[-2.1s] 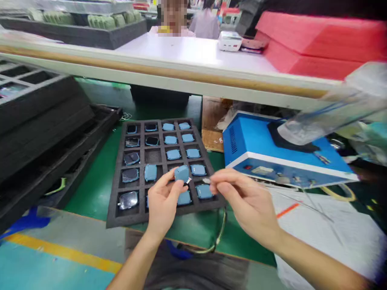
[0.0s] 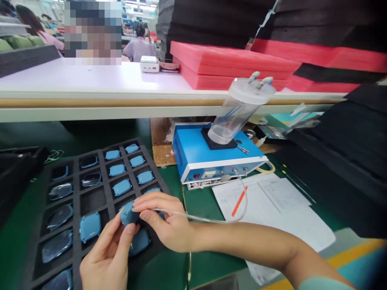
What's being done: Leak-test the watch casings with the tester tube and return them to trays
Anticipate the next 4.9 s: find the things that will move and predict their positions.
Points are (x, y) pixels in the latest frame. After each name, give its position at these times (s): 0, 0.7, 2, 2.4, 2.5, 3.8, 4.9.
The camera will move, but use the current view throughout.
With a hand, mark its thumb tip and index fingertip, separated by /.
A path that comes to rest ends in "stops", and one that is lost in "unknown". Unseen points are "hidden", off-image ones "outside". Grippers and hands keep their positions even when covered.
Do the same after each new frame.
blue watch casing: (129, 213) (127, 213) (128, 214) (127, 215) (119, 214) (111, 239) outside
clear tester tube with nozzle: (209, 221) (209, 221) (209, 222) (209, 229) (206, 247) (223, 257) (223, 257)
small metal plug: hidden hidden hidden hidden (143, 212) (141, 226) (141, 226)
left hand: (131, 221)/(122, 213) (129, 220)/(121, 213) (131, 222)/(120, 213) (124, 218)/(118, 208) (122, 217)/(116, 206) (96, 246)/(120, 224) outside
right hand: (140, 212)/(132, 217) (140, 212)/(132, 216) (140, 213)/(132, 215) (142, 224)/(135, 213) (157, 260)/(148, 230) unknown

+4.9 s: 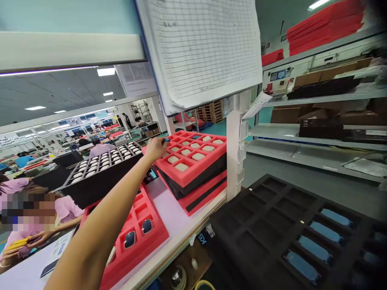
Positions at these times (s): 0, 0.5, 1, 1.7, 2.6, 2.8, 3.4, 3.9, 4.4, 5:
blue watch casing: (163, 142) (158, 151) hidden hidden hidden hidden hidden hidden hidden hidden
left hand: (171, 141)/(167, 139) (163, 151)/(158, 148) unknown

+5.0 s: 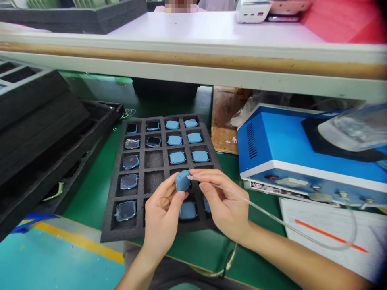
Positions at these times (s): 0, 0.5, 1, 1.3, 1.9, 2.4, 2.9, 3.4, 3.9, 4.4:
clear tester tube with nozzle: (299, 234) (298, 230) (298, 239) (298, 230) (298, 234) (296, 232) (295, 231) (293, 230) (254, 213) (253, 212)
right hand: (203, 182)/(195, 182) (200, 182)/(192, 180) (200, 194)/(192, 195) (203, 183)/(196, 181) (205, 183)/(196, 182) (202, 182)/(194, 181) (201, 182)/(193, 181) (202, 181)/(194, 180) (204, 172)/(195, 176) (204, 174)/(193, 174)

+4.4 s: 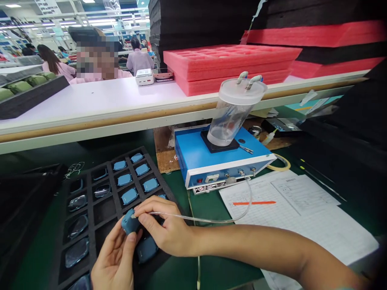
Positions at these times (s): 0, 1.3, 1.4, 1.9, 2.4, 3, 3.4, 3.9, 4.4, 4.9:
clear tester tube with nozzle: (212, 222) (210, 221) (209, 222) (210, 222) (212, 226) (208, 233) (207, 226) (210, 223) (208, 223) (212, 233)
left hand: (134, 228)/(123, 218) (132, 228)/(124, 218) (132, 229)/(124, 218) (132, 229)/(124, 218) (134, 232)/(128, 219) (135, 237)/(132, 221) (135, 233)/(130, 221) (133, 230)/(126, 219) (134, 230)/(125, 218) (126, 233)/(123, 221)

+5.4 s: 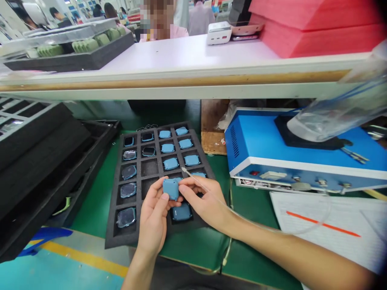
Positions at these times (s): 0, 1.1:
clear tester tube with nozzle: (275, 231) (265, 228)
left hand: (168, 190)/(166, 180) (178, 195)/(169, 185)
right hand: (180, 186)/(176, 190) (186, 191)/(183, 196)

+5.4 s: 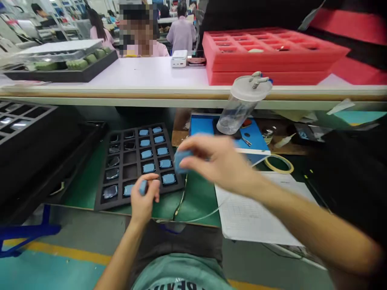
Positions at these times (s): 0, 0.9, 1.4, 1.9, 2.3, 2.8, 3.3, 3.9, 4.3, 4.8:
blue watch casing: (182, 161) (161, 191) (178, 171) (191, 145) (201, 128) (202, 131) stops
blue watch casing: (143, 188) (142, 198) (166, 176) (180, 147) (195, 118) (177, 150) (164, 167) (167, 180) (159, 175) (126, 173)
clear tester tube with nozzle: (212, 213) (212, 213) (212, 213) (212, 213) (212, 213) (212, 213) (212, 213) (212, 213) (212, 213) (207, 191)
left hand: (159, 179)/(154, 178) (157, 191)/(158, 194) (183, 168)/(179, 173) (197, 140)/(192, 144) (205, 123)/(196, 125) (174, 137)/(181, 146) (161, 158)/(167, 164) (167, 173)/(171, 180) (167, 172)/(164, 174) (129, 172)/(130, 172)
right hand: (173, 172)/(171, 167) (169, 191)/(168, 198) (190, 172)/(187, 175) (219, 150)/(214, 154) (222, 147)/(219, 152) (200, 159)/(197, 165) (177, 174)/(173, 179) (165, 184)/(178, 175) (229, 183)/(235, 184) (155, 192)/(154, 192)

